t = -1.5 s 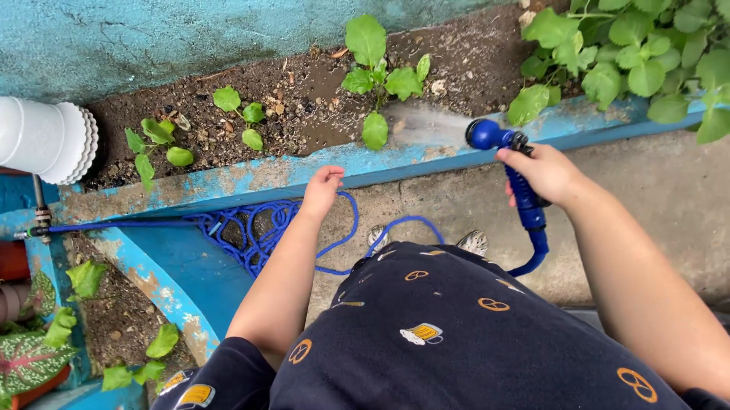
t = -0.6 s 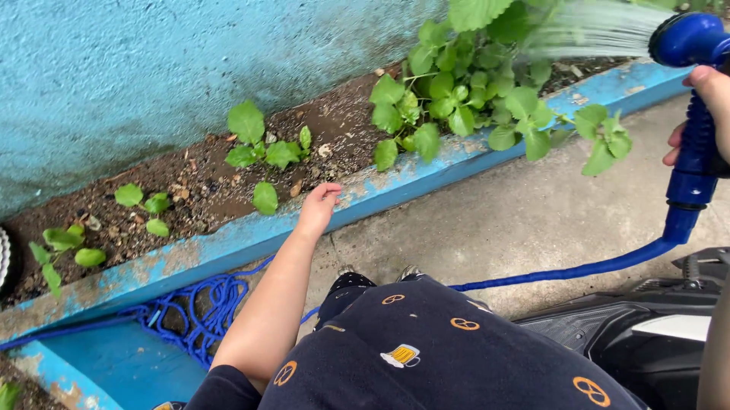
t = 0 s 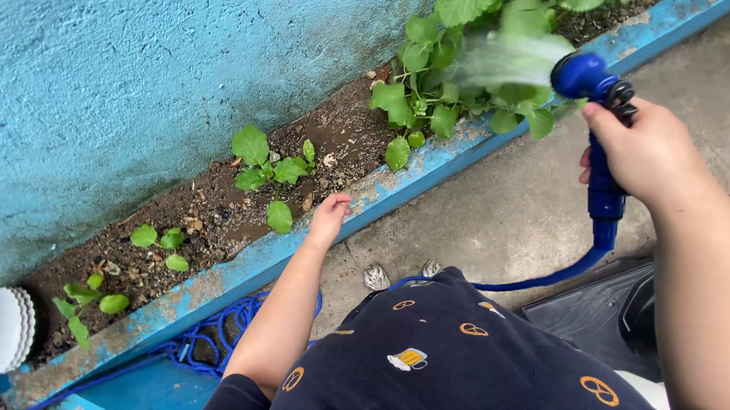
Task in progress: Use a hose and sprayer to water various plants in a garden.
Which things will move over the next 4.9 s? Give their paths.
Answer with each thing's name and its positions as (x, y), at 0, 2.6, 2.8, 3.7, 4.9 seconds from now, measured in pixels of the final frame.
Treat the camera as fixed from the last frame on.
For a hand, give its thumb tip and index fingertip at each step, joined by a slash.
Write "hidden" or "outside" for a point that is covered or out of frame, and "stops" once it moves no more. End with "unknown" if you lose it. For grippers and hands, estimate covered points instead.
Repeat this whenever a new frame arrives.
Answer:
blue spray nozzle: (602, 131) hidden outside hidden outside
blue garden hose: (513, 286) (553, 61) (567, 26) (523, 4) (508, 37)
left hand: (345, 206)/(350, 200) (469, 85)/(470, 100) (485, 29)/(489, 45) (477, 17)/(481, 37) (476, 48)/(483, 66)

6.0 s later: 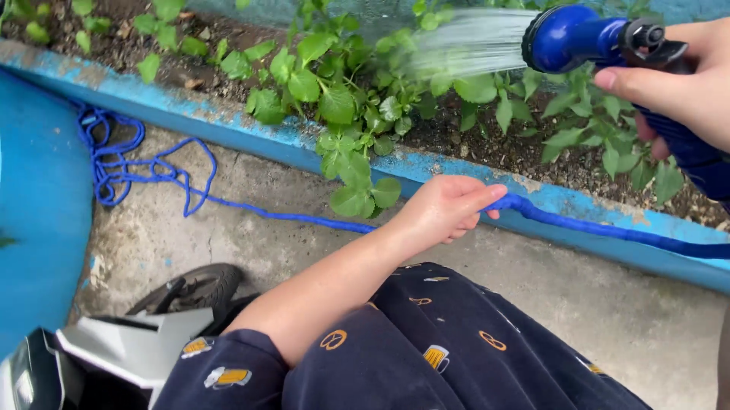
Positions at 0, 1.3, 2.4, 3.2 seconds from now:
blue spray nozzle: (639, 68) (589, 22) (610, 60) (590, 36)
blue garden hose: (513, 203) (485, 226) (446, 227) (431, 224)
left hand: (501, 191)/(492, 220) (467, 219)/(474, 244) (430, 220)/(440, 242) (411, 217)/(421, 239)
right hand: (600, 83)/(610, 89) outside/(556, 21) outside/(508, 14) (543, 60)/(559, 53)

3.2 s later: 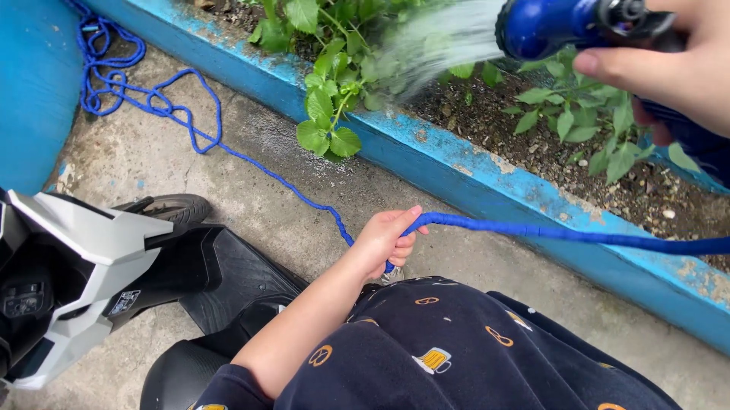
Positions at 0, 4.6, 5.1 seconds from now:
blue garden hose: (433, 219) (576, 273) (691, 359)
left hand: (415, 208)/(421, 231) (572, 249)/(549, 268) (690, 335)/(655, 349)

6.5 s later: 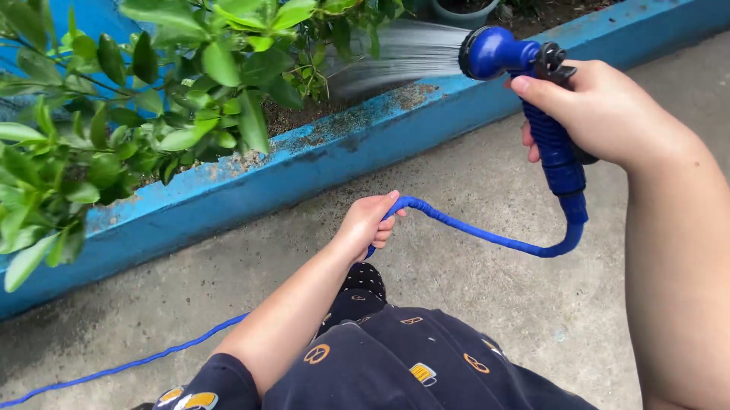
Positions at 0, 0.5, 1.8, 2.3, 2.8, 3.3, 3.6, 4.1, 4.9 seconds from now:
blue spray nozzle: (542, 108) (520, 64) hidden hidden outside outside outside (494, 42) (421, 117)
blue garden hose: (411, 203) (412, 180) (393, 134) (399, 144) (411, 163) (437, 177) (438, 195) (421, 216) (388, 249)
left hand: (393, 194)/(400, 215) (396, 175)/(404, 194) (377, 140)/(398, 150) (386, 149)/(405, 160) (396, 170)/(416, 180) (422, 182)/(440, 193) (425, 198)/(441, 208) (404, 225)/(421, 232) (370, 260)/(389, 265)
right hand: (515, 89)/(522, 112) (499, 51)/(498, 68) unknown

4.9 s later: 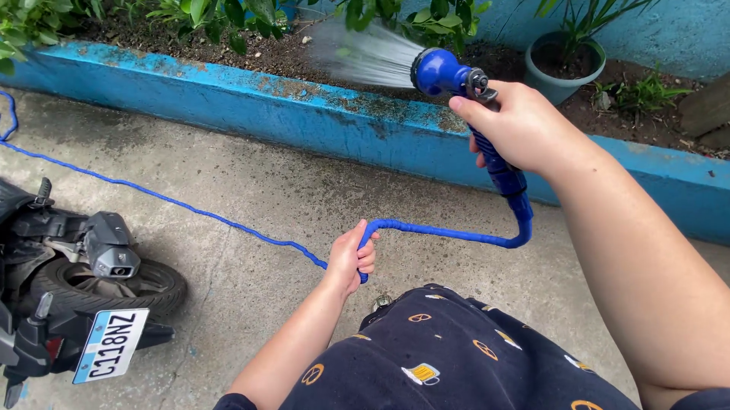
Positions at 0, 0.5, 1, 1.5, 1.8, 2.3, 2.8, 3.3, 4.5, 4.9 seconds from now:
blue spray nozzle: (479, 120) (432, 107) (459, 118) (533, 144) (539, 144) (595, 97) (716, 94) outside outside outside
blue garden hose: (382, 223) (385, 215) (362, 226) (385, 223) (383, 220) (373, 217) (401, 203) (425, 209) (561, 193) (509, 202)
left hand: (361, 222)/(373, 237) (366, 213)/(378, 229) (342, 225)/(355, 239) (367, 217)/(378, 234) (366, 216)/(377, 233) (352, 213)/(365, 229) (380, 199)/(390, 218) (406, 201)/(413, 222) (543, 180)/(544, 207) (492, 192)/(496, 214)
right hand: (453, 106)/(466, 122) (407, 102)/(421, 114) (432, 105)/(444, 119) (508, 126)/(519, 143) (515, 120)/(523, 136) (601, 48)/(582, 52) outside/(698, 67) outside outside outside

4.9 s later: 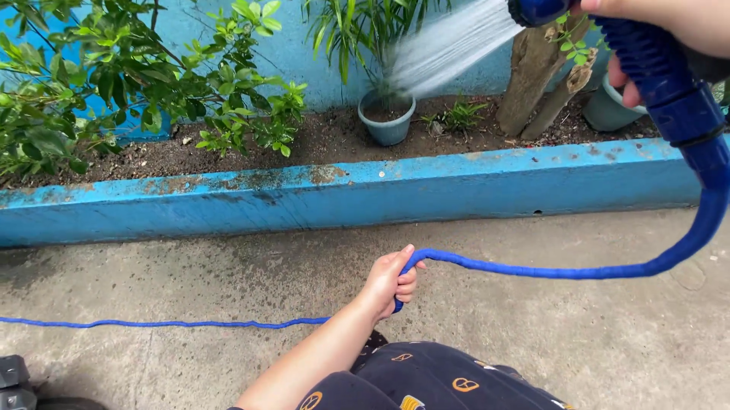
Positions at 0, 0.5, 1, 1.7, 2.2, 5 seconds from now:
blue spray nozzle: (644, 57) (562, 91) (506, 134) (574, 155) (580, 147) hidden
blue garden hose: (424, 253) (413, 254) (404, 251) (425, 256) (431, 261) outside
left hand: (408, 248)/(418, 266) (396, 248)/(406, 266) (391, 244)/(397, 262) (412, 247)/(419, 266) (417, 256)/(425, 273) outside/(502, 18)
right hand: (596, 13)/(607, 48) (520, 54)/(542, 79) (477, 104)/(485, 114) (541, 128)/(549, 136) (548, 119)/(553, 127) unknown

